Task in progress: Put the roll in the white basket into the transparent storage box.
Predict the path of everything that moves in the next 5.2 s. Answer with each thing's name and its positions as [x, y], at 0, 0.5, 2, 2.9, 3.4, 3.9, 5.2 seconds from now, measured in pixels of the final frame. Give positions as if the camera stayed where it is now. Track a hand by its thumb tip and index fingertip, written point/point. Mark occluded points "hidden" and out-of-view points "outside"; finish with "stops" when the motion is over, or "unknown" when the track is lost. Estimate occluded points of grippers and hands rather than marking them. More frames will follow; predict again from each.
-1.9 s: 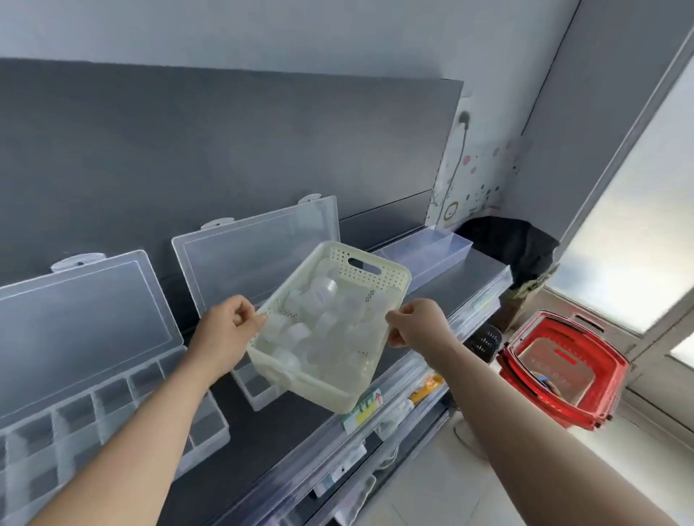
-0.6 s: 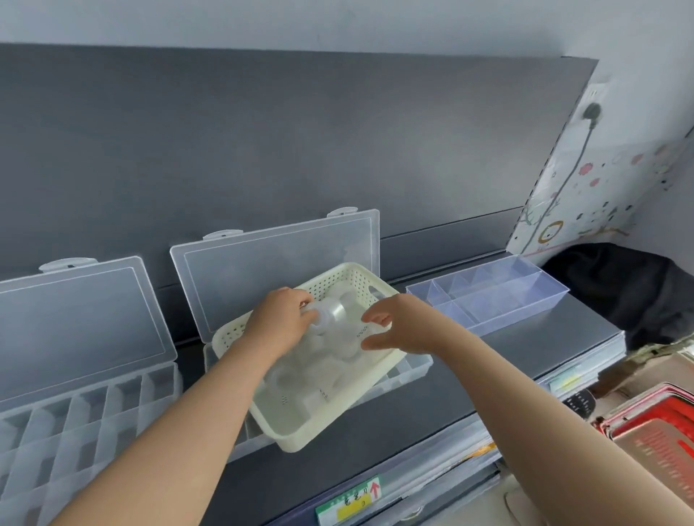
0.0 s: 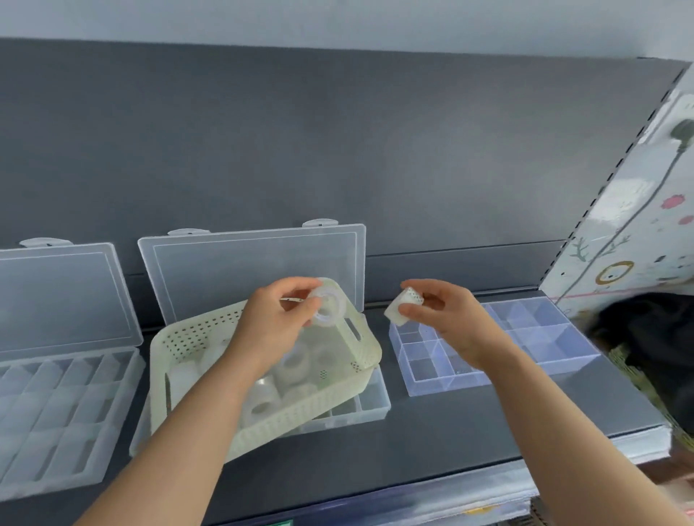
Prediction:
translucent tape roll: [326, 304] [417, 317] [426, 349] hidden hidden hidden hidden
translucent tape roll: [403, 307] [472, 311] [419, 335] stops
translucent tape roll: hidden hidden hidden hidden [335, 301] [464, 314] [464, 344]
translucent tape roll: hidden hidden hidden hidden [384, 302] [503, 293] [452, 333]
left hand: [317, 298]/[323, 283] [410, 304]/[407, 303] [408, 335]/[401, 322] [257, 363]/[258, 342] [320, 300]/[321, 285] [450, 300]/[446, 306] [422, 305]/[406, 288]
right hand: [400, 307]/[400, 285] [474, 305]/[476, 299] [431, 335]/[418, 333] [303, 342]/[323, 342] [396, 289]/[389, 288] [513, 285]/[508, 283] [451, 301]/[449, 304]

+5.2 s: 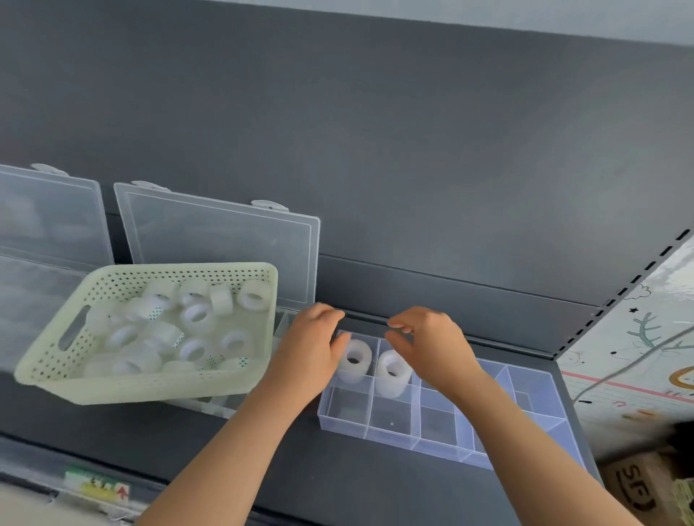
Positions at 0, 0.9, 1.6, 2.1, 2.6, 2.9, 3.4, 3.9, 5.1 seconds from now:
translucent tape roll: hidden [134, 312] [343, 320] [442, 371] [444, 384] [444, 384] hidden hidden hidden
translucent tape roll: hidden hidden [418, 322] [511, 344] [478, 355] [442, 363] [437, 374] hidden hidden
left hand: [346, 324]/[343, 300] [153, 311]/[154, 313] [341, 310]/[343, 301] [439, 349]/[439, 356] [419, 343]/[420, 339] [395, 349]/[390, 329] [394, 349]/[389, 325] [232, 301]/[231, 279] [250, 312]/[248, 276]
right hand: [393, 332]/[393, 334] [212, 294]/[220, 281] [435, 321]/[430, 315] [528, 343]/[525, 343] [499, 352]/[497, 360] [461, 354]/[475, 363] [453, 361]/[450, 361] [319, 299]/[312, 288] [322, 299]/[319, 281]

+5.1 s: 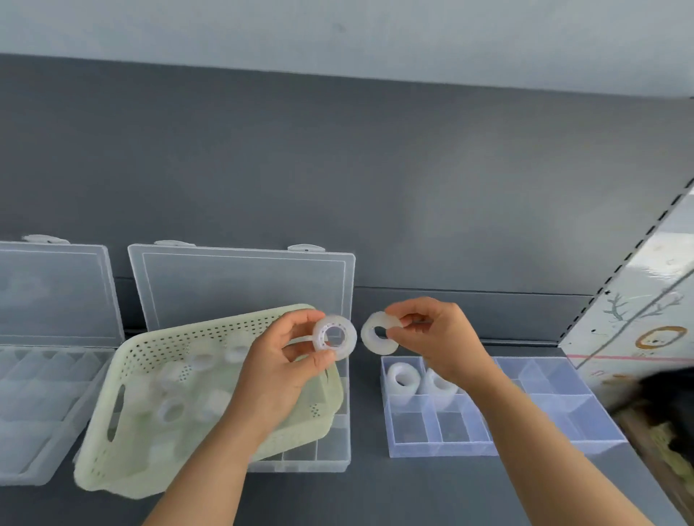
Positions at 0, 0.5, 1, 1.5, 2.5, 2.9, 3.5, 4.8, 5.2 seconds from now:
translucent tape roll: [334, 337] [529, 357] [525, 387] [529, 390] hidden hidden hidden hidden hidden
translucent tape roll: [382, 333] [582, 340] [587, 345] [526, 372] [524, 376] stops
translucent tape roll: hidden hidden hidden hidden [213, 354] [205, 355] [292, 323] [573, 393] [573, 393]
translucent tape roll: hidden hidden hidden hidden [248, 347] [241, 345] [348, 316] [577, 362] [559, 377]
left hand: [336, 357]/[329, 322] [516, 344]/[520, 336] [519, 372]/[516, 378] [486, 364]/[476, 346] [220, 353]/[211, 328] [204, 361]/[207, 338] [280, 323]/[282, 300] [529, 360]/[513, 340] [523, 366]/[506, 344]
right hand: [390, 332]/[386, 315] [594, 337]/[592, 324] [595, 338]/[600, 333] [543, 362]/[535, 368] [305, 337]/[292, 325] [251, 342]/[242, 325] [362, 306]/[355, 301] [597, 358]/[596, 369] [578, 365]/[557, 361]

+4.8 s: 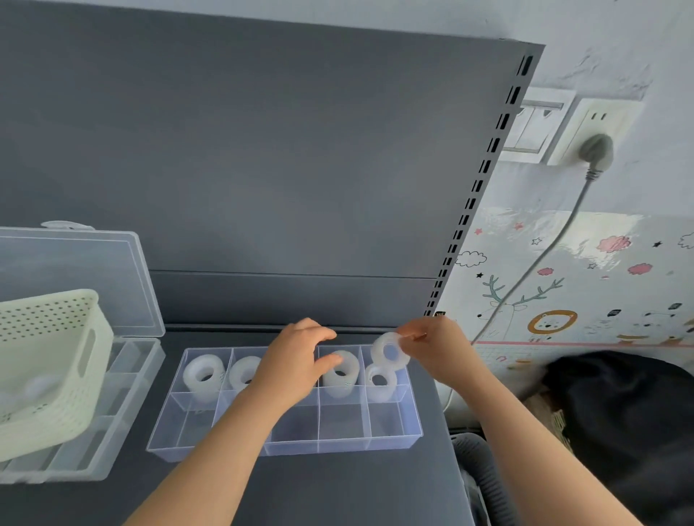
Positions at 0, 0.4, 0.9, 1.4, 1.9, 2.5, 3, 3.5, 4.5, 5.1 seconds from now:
translucent tape roll: [390, 351] [381, 367] [383, 369] stops
translucent tape roll: hidden hidden hidden outside outside [1, 382] [183, 427] [188, 432] hidden hidden
translucent tape roll: hidden hidden hidden hidden hidden [165, 346] [242, 381] [216, 397] [194, 424] [194, 424]
left hand: [341, 349]/[336, 328] [333, 357]/[329, 332] [290, 352]/[287, 323] outside outside outside/[16, 346] [179, 393]/[185, 401] [167, 404]/[172, 390] outside outside
right hand: [413, 346]/[409, 359] [401, 353]/[386, 350] [333, 340]/[333, 327] [21, 355]/[21, 337] [56, 367]/[42, 367] [177, 335]/[172, 325] [256, 370]/[246, 364] [222, 385]/[218, 382] [59, 368]/[54, 362] outside

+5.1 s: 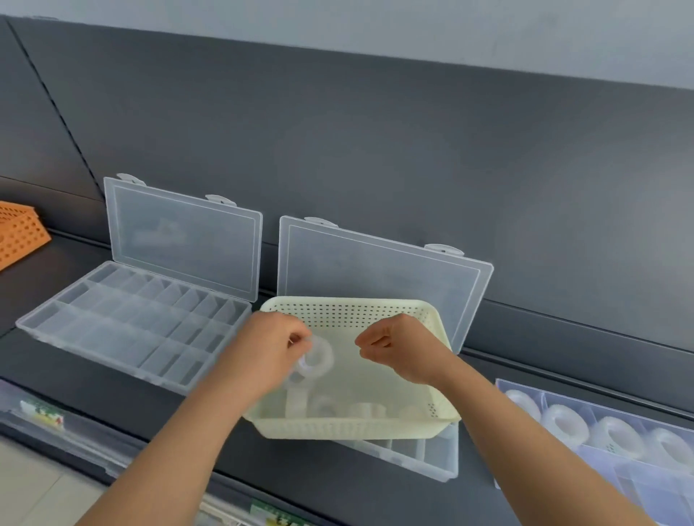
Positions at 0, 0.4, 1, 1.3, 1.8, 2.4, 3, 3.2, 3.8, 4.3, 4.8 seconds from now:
translucent tape roll: [312, 356] [242, 330] [547, 416] [601, 474] [587, 485] hidden hidden hidden hidden hidden hidden
translucent tape roll: hidden [304, 338] [639, 413] outside [608, 466] [591, 480] stops
translucent tape roll: hidden hidden hidden hidden hidden hidden hidden [369, 396] [512, 387] [675, 491] [673, 513]
translucent tape roll: hidden hidden hidden hidden hidden hidden hidden hidden [578, 398] outside [677, 478]
left hand: [309, 339]/[311, 347] [238, 319]/[244, 319] [531, 390]/[532, 384] [591, 442]/[579, 449] [531, 430]/[529, 411] [519, 414]/[510, 386] [386, 404]/[388, 401] [375, 387]/[383, 385] [491, 388]/[510, 370] [658, 490]/[676, 481] [607, 462]/[611, 439]
right hand: [363, 347]/[356, 341] [306, 342]/[308, 324] [649, 415]/[642, 401] outside [629, 456]/[611, 461] [556, 417]/[543, 406] [416, 391]/[400, 392] [417, 396]/[397, 399] [598, 405]/[589, 391] outside outside

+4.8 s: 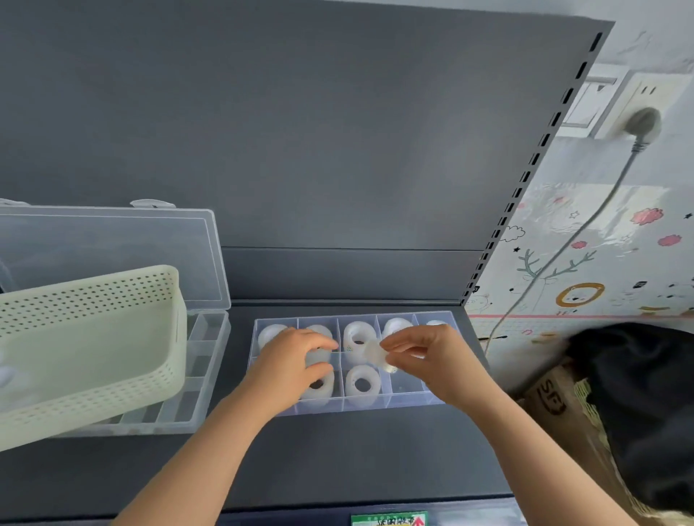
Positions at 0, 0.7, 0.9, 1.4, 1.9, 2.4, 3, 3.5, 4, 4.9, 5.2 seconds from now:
translucent tape roll: [378, 355] [363, 380] stops
translucent tape roll: hidden hidden hidden outside outside [83, 336] [403, 357] [412, 376] hidden hidden hidden
translucent tape roll: hidden hidden hidden [8, 410] [85, 370] [162, 328] [463, 335] [456, 341] [408, 375] [408, 375] hidden
left hand: [331, 361]/[339, 340] [282, 353]/[285, 333] [159, 353]/[166, 333] outside/[21, 342] outside [86, 324]/[101, 304] [401, 340]/[400, 339] [414, 357]/[411, 360] [370, 353]/[368, 336] outside outside
right hand: [389, 360]/[381, 350] [338, 349]/[332, 353] [239, 330]/[229, 329] [54, 350]/[50, 352] [34, 395]/[41, 387] [188, 314]/[179, 314] [473, 326]/[465, 324] [467, 332]/[460, 325] [413, 359]/[411, 356] [82, 336]/[85, 318] [3, 370]/[14, 355]

